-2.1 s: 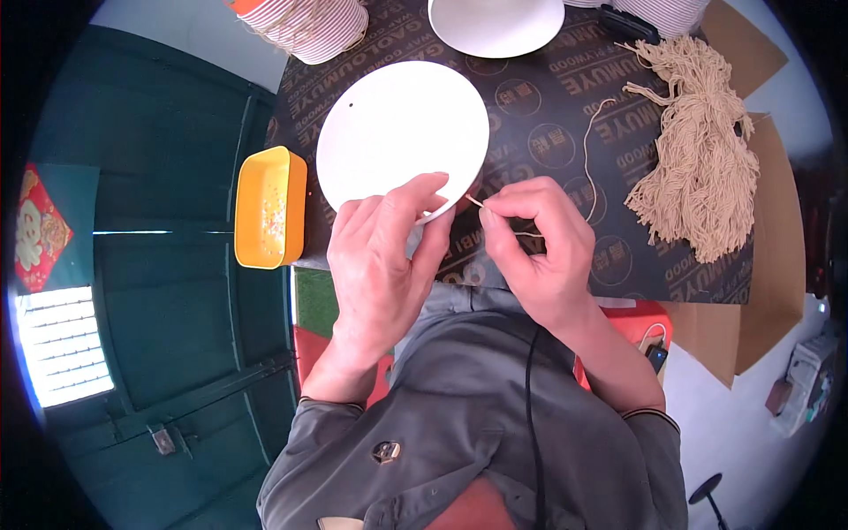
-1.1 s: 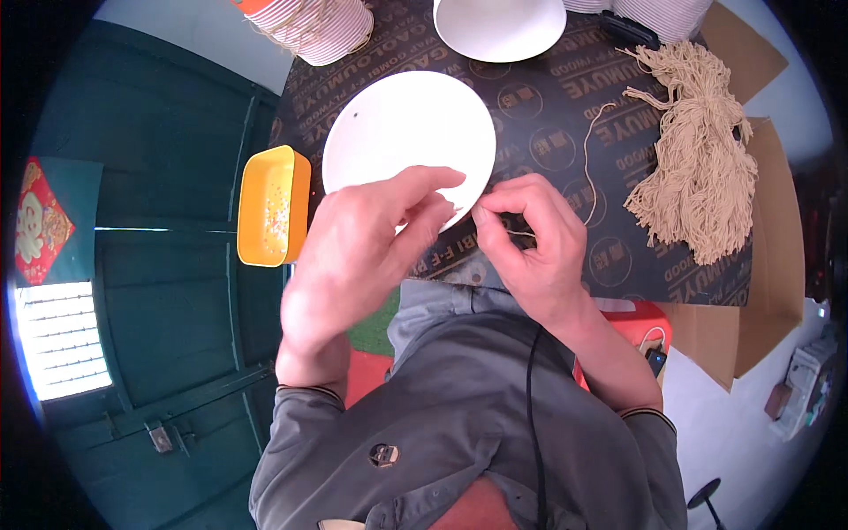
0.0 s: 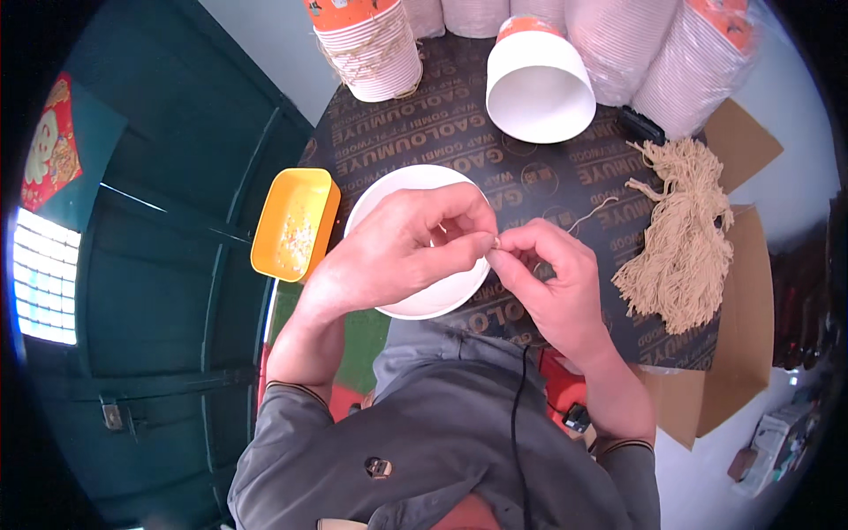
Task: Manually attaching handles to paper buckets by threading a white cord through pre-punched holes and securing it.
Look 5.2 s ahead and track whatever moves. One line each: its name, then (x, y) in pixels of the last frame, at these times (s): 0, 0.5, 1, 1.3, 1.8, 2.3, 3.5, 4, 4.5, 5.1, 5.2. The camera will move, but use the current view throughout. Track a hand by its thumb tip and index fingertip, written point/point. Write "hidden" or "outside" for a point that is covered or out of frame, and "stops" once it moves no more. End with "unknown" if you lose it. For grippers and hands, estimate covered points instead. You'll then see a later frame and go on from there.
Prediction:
orange paper bucket with white interior: (419, 241) (463, 227) stops
beige cord strand: (574, 228) (603, 211) (553, 231) (533, 195) (544, 205) (548, 216) (526, 199) (531, 203) (533, 197) (522, 187) (523, 189)
left hand: (481, 246)/(486, 234) (517, 245)/(520, 231) (532, 238)/(536, 238) (533, 220)/(537, 227) (534, 201)/(540, 207) (539, 202)/(546, 206) (514, 203)/(529, 192) (523, 207)/(524, 197) (528, 224)/(525, 222) (538, 216)/(537, 215) (539, 215)/(537, 215)
right hand: (494, 261)/(499, 249) (523, 232)/(524, 224) (533, 191)/(516, 169) (535, 145)/(538, 128) (550, 210)/(559, 199) (557, 226)/(565, 222) (530, 214)/(530, 210) (541, 212)/(541, 206) (517, 130)/(514, 106) (557, 213)/(548, 217) (557, 216)/(548, 220)

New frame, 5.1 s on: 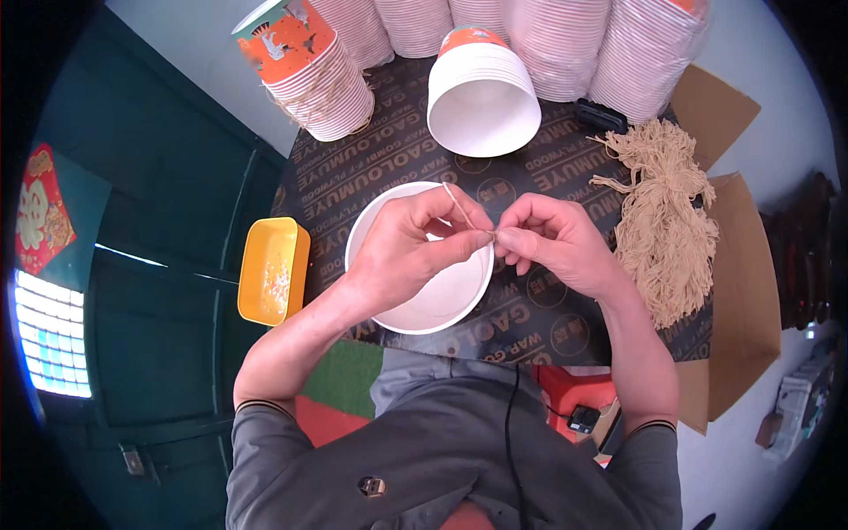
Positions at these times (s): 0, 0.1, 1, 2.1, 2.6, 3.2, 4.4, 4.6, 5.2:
beige cord strand: (464, 212) (464, 214) (489, 230) (506, 255) (501, 237) (501, 245) (501, 233) (500, 244) (505, 240)
left hand: (482, 239)/(481, 238) (481, 238)/(481, 238) (479, 213)/(480, 216) (498, 240)/(494, 222) (494, 241)/(494, 210) (486, 241)/(498, 201) (487, 247)/(482, 236) (480, 256)/(476, 250) (476, 261)/(474, 255)
right hand: (503, 232)/(497, 236) (503, 235)/(498, 239) (520, 242)/(517, 240) (510, 227)/(507, 226) (508, 228)/(503, 222) (511, 238)/(506, 225) (508, 234)/(497, 231) (508, 233)/(502, 228) (521, 229)/(519, 217)

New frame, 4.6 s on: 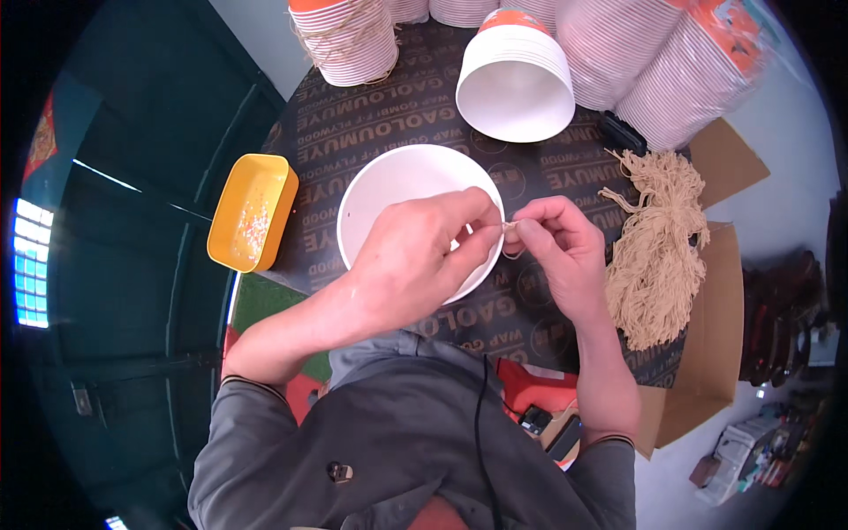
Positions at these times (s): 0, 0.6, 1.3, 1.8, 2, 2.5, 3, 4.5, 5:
orange paper bucket with white interior: (420, 225) (420, 225) (420, 225) (420, 225) (418, 233) (415, 189) (424, 185) (382, 188) (382, 188)
beige cord strand: (510, 233) (519, 230) (528, 232) (529, 235) (529, 229) (543, 223) (516, 212) (457, 147) (449, 144)
left hand: (490, 240)/(485, 234) (484, 246)/(483, 239) (491, 245)/(489, 238) (485, 249)/(473, 236) (484, 299)/(472, 275) (407, 276)/(408, 233) (371, 256)/(393, 234) (442, 209)/(435, 181) (444, 184)/(447, 178)
right hand: (520, 224)/(513, 217) (538, 223)/(537, 211) (546, 226)/(557, 213) (552, 223)/(561, 209) (553, 215)/(555, 195) (617, 182)/(603, 175) (621, 175)/(604, 163) (484, 145)/(473, 117) (486, 169)/(475, 148)

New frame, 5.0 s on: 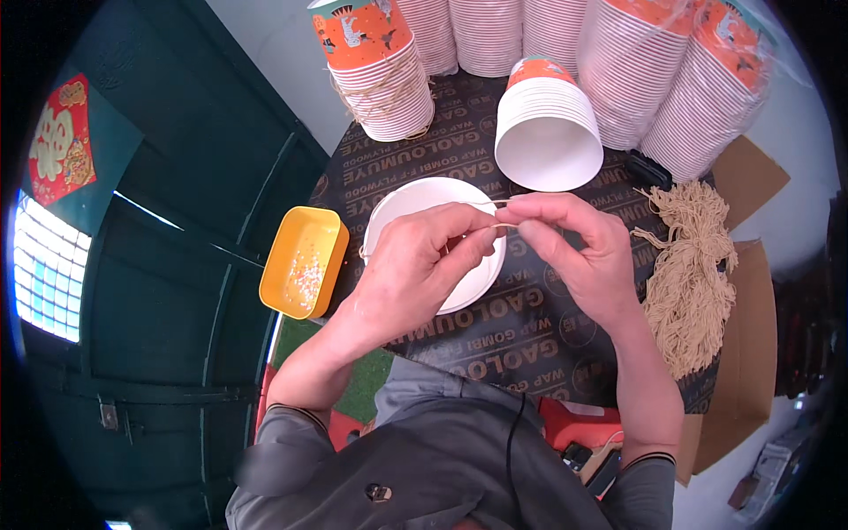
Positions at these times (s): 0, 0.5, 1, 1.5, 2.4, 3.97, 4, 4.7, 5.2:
orange paper bucket with white interior: (433, 246) (433, 246) (433, 246) (433, 246) (443, 253) (415, 260) (415, 260) (428, 249) (442, 240)
beige cord strand: (493, 203) (513, 215) (519, 210) (496, 236) (432, 295) (456, 309) (456, 310) (481, 299) (485, 278)
left hand: (490, 240)/(492, 234) (498, 222)/(501, 230) (509, 215)/(504, 247) (483, 211)/(473, 202) (513, 307)/(501, 274) (453, 323)/(451, 261) (453, 323)/(451, 260) (473, 273)/(474, 234) (498, 232)/(491, 235)
right hand: (528, 225)/(516, 206) (538, 224)/(530, 208) (527, 232)/(522, 220) (560, 201)/(548, 197) (555, 243)/(546, 242) (494, 268)/(498, 262) (494, 269)/(497, 263) (504, 258)/(503, 255) (515, 247)/(514, 243)

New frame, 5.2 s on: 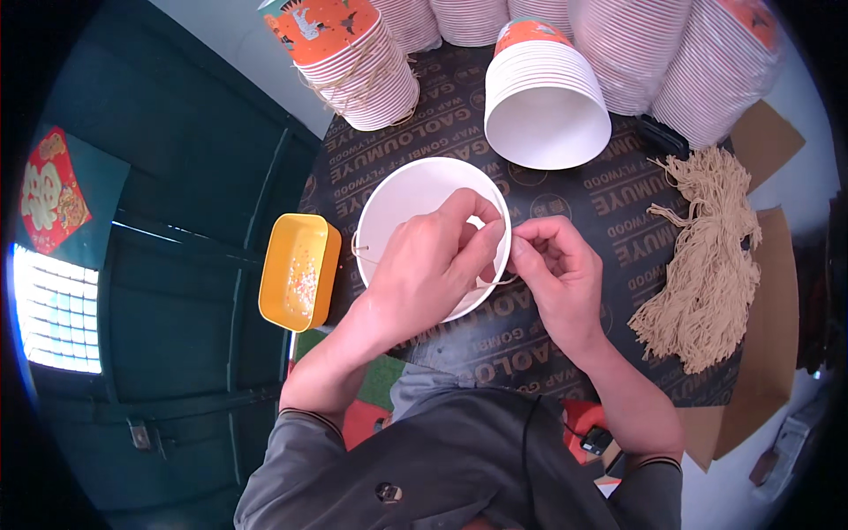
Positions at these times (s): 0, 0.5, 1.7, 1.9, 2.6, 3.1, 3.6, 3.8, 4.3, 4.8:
beige cord strand: (482, 281) (478, 278) (395, 256) (396, 252) (512, 216) (512, 220) (524, 227) (524, 228) (514, 243) (514, 237)
left hand: (492, 230)/(486, 231) (499, 226)/(495, 230) (519, 255)/(495, 224) (517, 246)/(499, 235) (505, 228)/(500, 221) (510, 232)/(504, 229) (525, 244)/(515, 252) (525, 240)/(515, 255) (512, 227)/(513, 242) (509, 242)/(505, 245)
right hand: (514, 243)/(514, 237) (526, 236)/(521, 230) (518, 218)/(519, 213) (528, 212)/(528, 208) (531, 207)/(527, 202) (528, 211)/(525, 206) (528, 211)/(524, 209) (529, 212)/(526, 209) (524, 253)/(523, 249) (518, 245)/(518, 233)

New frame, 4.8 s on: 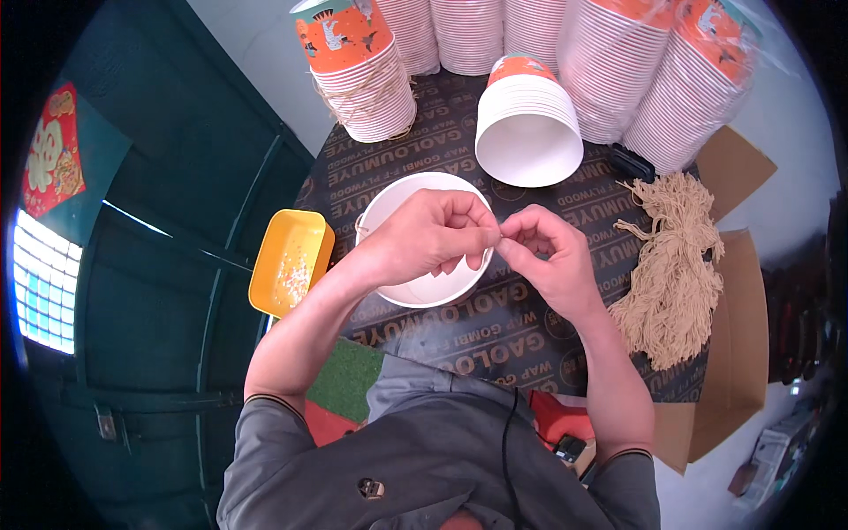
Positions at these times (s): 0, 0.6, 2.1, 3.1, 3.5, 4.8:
left hand: (494, 238)/(490, 243) (490, 234)/(491, 224) (499, 238)/(494, 233) (482, 240)/(481, 240) (477, 236)/(468, 243) (487, 249)/(485, 255)
right hand: (501, 244)/(501, 234) (509, 238)/(505, 237) (521, 233)/(515, 230) (529, 243)/(526, 244) (532, 250)/(530, 251) (501, 255)/(499, 247)

